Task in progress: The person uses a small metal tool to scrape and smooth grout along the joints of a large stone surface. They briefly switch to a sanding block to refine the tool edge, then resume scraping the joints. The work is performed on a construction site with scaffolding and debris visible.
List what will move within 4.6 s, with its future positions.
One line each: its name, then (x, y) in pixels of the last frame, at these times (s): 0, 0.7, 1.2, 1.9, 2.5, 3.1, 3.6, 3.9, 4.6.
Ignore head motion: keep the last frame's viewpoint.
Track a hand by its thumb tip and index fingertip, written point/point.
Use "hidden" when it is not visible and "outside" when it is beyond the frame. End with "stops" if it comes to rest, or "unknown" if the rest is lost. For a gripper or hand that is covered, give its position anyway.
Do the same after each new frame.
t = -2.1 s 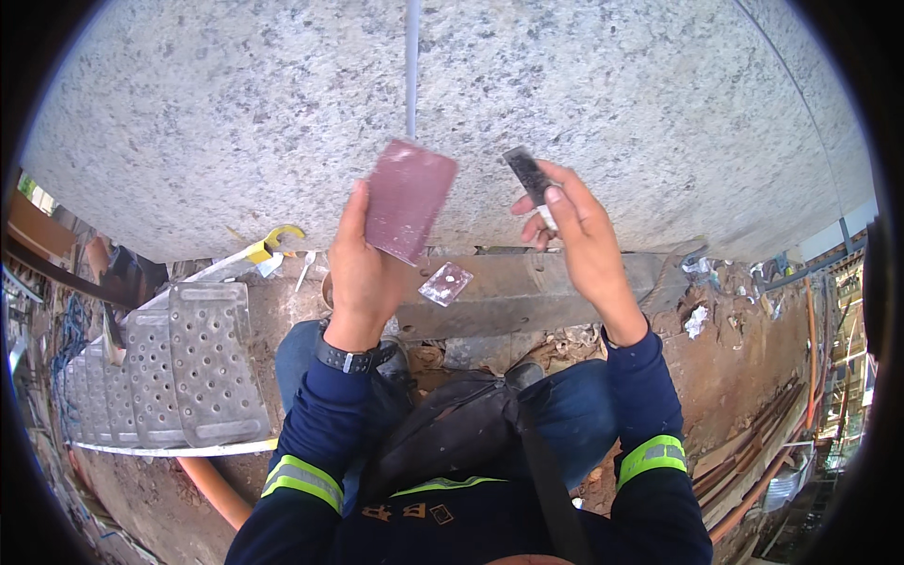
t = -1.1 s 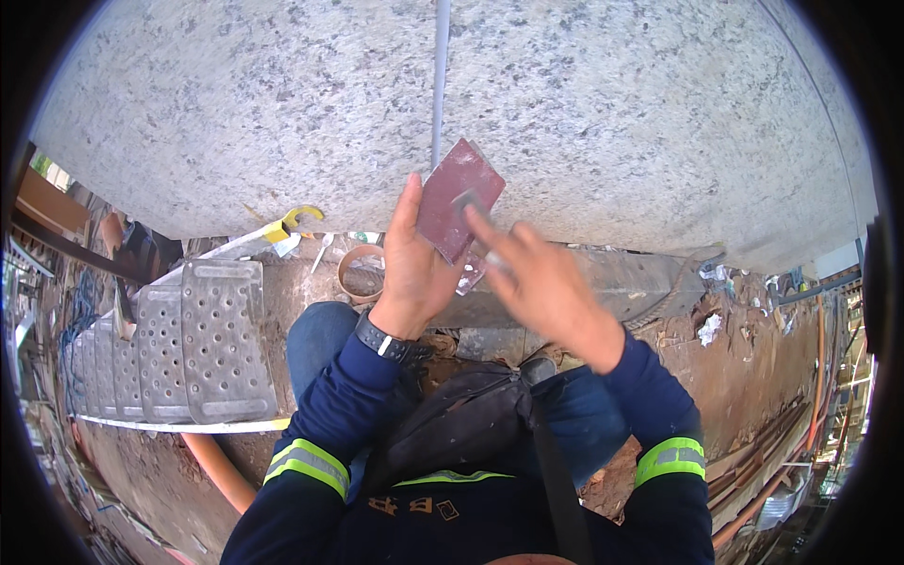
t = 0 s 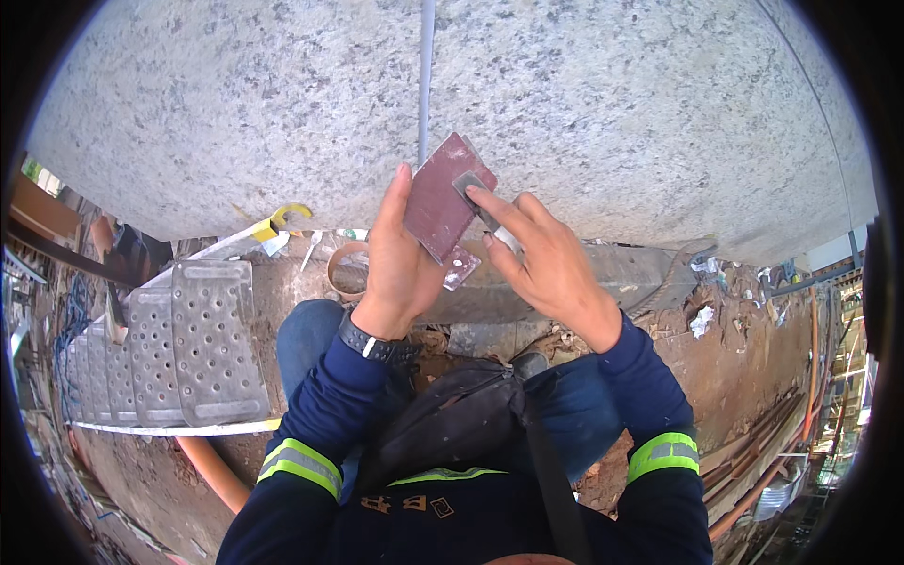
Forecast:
small metal scraper with white grip: (482, 203) (448, 228) (457, 231) (446, 234) (453, 215) (484, 201) (483, 200) (462, 218) (473, 201)
maroon sandpaper block: (449, 196) (443, 199) (448, 212) (433, 199) (436, 198) (454, 210) (458, 214) (449, 209) (438, 202)
left hand: (397, 168)/(459, 160) (394, 173)/(453, 164) (402, 178)/(460, 175) (379, 172)/(439, 163) (379, 172)/(443, 162) (402, 177)/(465, 174) (408, 179)/(471, 178) (395, 175)/(461, 171) (379, 172)/(444, 165)
right hand: (493, 245)/(477, 188) (475, 260)/(459, 214) (475, 238)/(470, 201) (463, 262)/(456, 220) (471, 247)/(464, 209) (483, 234)/(477, 199) (491, 226)/(485, 196) (475, 250)/(468, 217) (476, 242)/(471, 206)

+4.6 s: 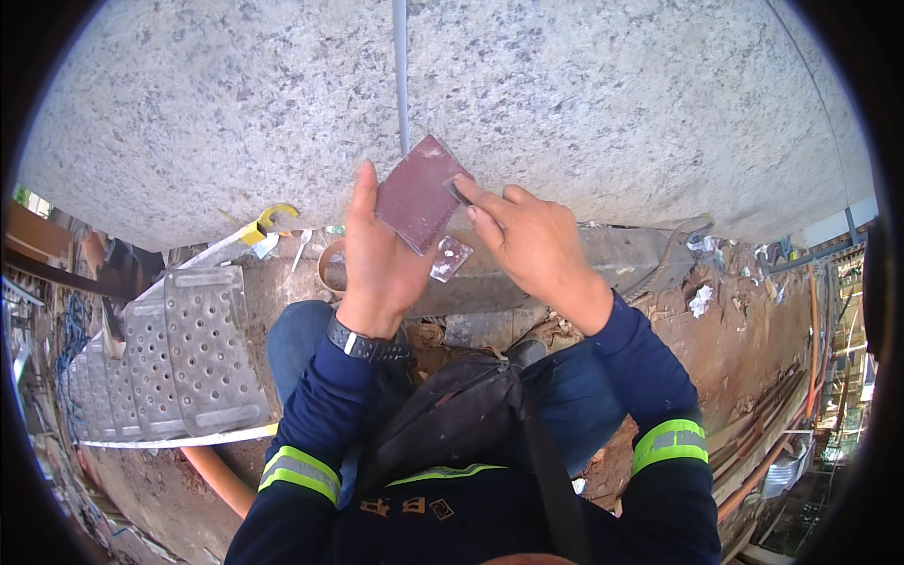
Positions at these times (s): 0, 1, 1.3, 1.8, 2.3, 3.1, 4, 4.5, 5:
small metal scraper with white grip: (459, 191) (506, 188) (485, 211) (484, 206) (489, 195) (468, 197) (526, 152) (619, 152) (614, 176)
maroon sandpaper block: (422, 194) (422, 178) (458, 204) hidden hidden (465, 229) (433, 250) (471, 244) (485, 332)
worn white-stained maroon sandpaper piece: (451, 258) (451, 258) (451, 258) (451, 258) (451, 258) (451, 258) (451, 258) (488, 247) hidden
left hand: (359, 166)/(427, 155) (398, 176)/(383, 130) (438, 197)/(455, 189) (483, 223)/(483, 204) (476, 229)/(482, 206) (468, 212)/(459, 214) (441, 271)/(423, 248) (462, 267)/(462, 246) (476, 326)/(477, 317)
right hand: (464, 232)/(457, 195) (523, 182)/(492, 173) (498, 209)/(483, 212) (504, 205)/(500, 195) (480, 220)/(506, 237) (490, 209)/(495, 183) (533, 180)/(540, 164) (616, 175)/(610, 165) (615, 194)/(607, 188)

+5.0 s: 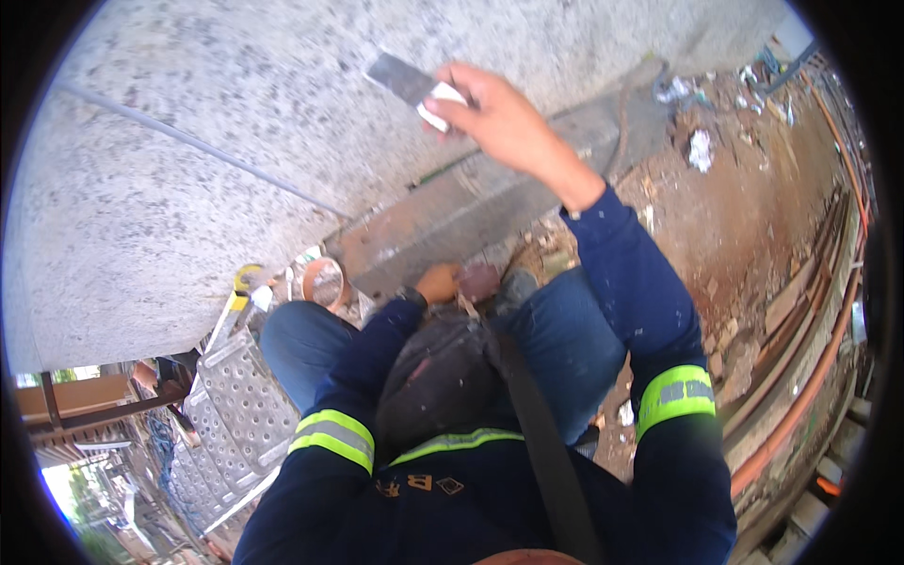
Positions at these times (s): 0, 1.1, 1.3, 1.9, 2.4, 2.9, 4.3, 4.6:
small metal scraper with white grip: (415, 88) (263, 181) (235, 208) hidden hidden hidden hidden hidden
maroon sandpaper block: (479, 281) (359, 339) hidden hidden hidden hidden hidden hidden
left hand: (460, 281)/(460, 272) (252, 212)/(233, 165) (222, 221)/(215, 185) (64, 193)/(60, 177) (116, 186)/(83, 218) (120, 182)/(86, 213) unknown
right hand: (425, 105)/(422, 102) (268, 169)/(267, 187) (219, 183)/(226, 206) unknown

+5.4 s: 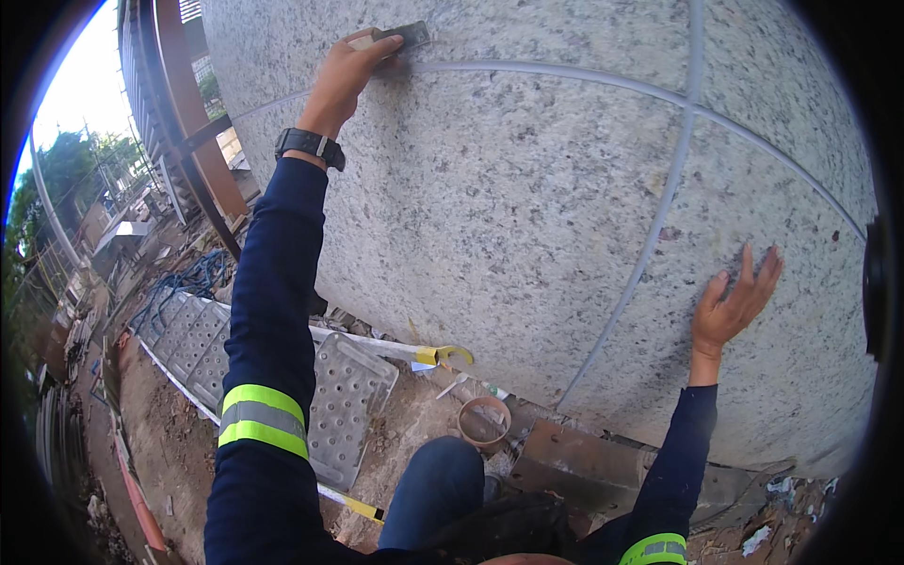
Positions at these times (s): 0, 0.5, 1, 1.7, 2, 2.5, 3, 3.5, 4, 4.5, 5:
small metal scraper with white grip: (395, 40) (380, 80) (389, 68) (415, 60) (427, 65) (430, 60) (428, 56) (434, 59) (428, 60) stops
left hand: (392, 43)/(392, 49) (385, 80)/(381, 74) (397, 74)/(390, 62) (394, 84)/(406, 66) (414, 93)/(426, 65) (418, 95)/(432, 59) (417, 91)/(431, 61) (427, 79)/(429, 56) (429, 68)/(425, 49) (409, 91)/(418, 57) (423, 80)/(423, 57)

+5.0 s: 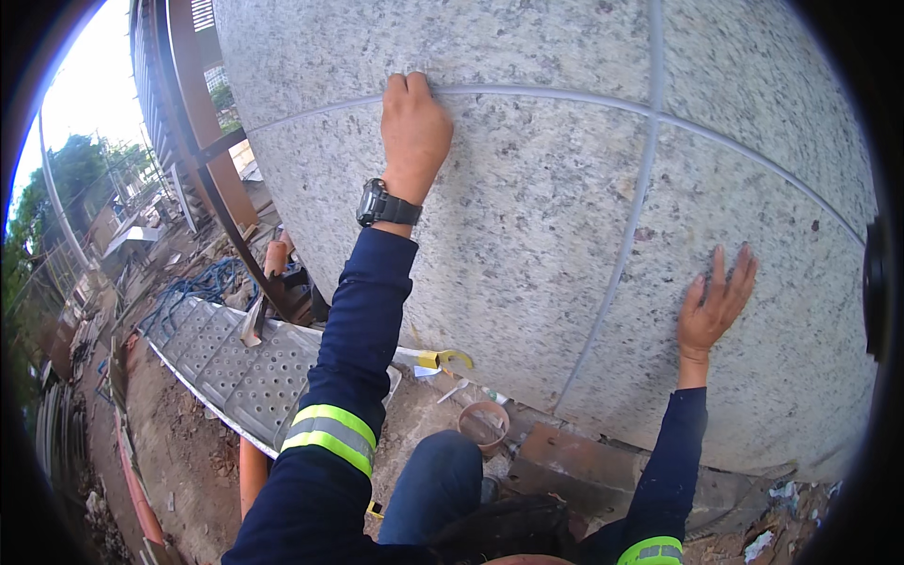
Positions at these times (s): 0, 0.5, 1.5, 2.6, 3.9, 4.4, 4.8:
small metal scraper with white grip: (426, 84) (429, 85) (418, 76) (418, 85) (407, 92) (417, 81) (396, 68)
left hand: (423, 102)/(423, 81) (432, 100)/(425, 80) (410, 93)/(408, 72) (415, 100)/(414, 83) (412, 103)/(407, 82) (422, 98)/(414, 77) (397, 74)/(394, 69)

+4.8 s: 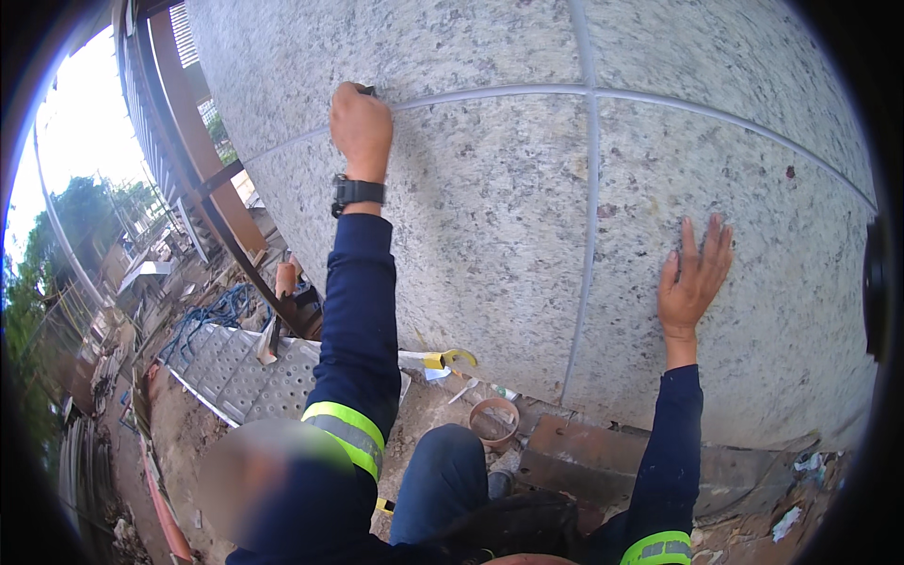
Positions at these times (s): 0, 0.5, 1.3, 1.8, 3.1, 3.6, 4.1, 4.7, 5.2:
small metal scraper with white grip: (364, 90) (381, 92) (342, 99) (383, 97) (377, 98) (355, 91) (365, 86) (570, 280) (473, 66)
left hand: (366, 96)/(364, 91) (390, 100)/(376, 95) (354, 102)/(351, 93) (384, 106)/(380, 98) (378, 108)/(372, 99) (349, 93)/(350, 88) (370, 94)/(361, 88) (560, 284)/(550, 251) (548, 244)/(498, 207)
right hand: (678, 252)/(684, 218) (678, 251)/(685, 218) (674, 251)/(680, 215) (676, 253)/(683, 218) (674, 254)/(680, 217) (671, 254)/(678, 217) (671, 255)/(677, 219) (568, 296)/(572, 273) (464, 67)/(491, 69)

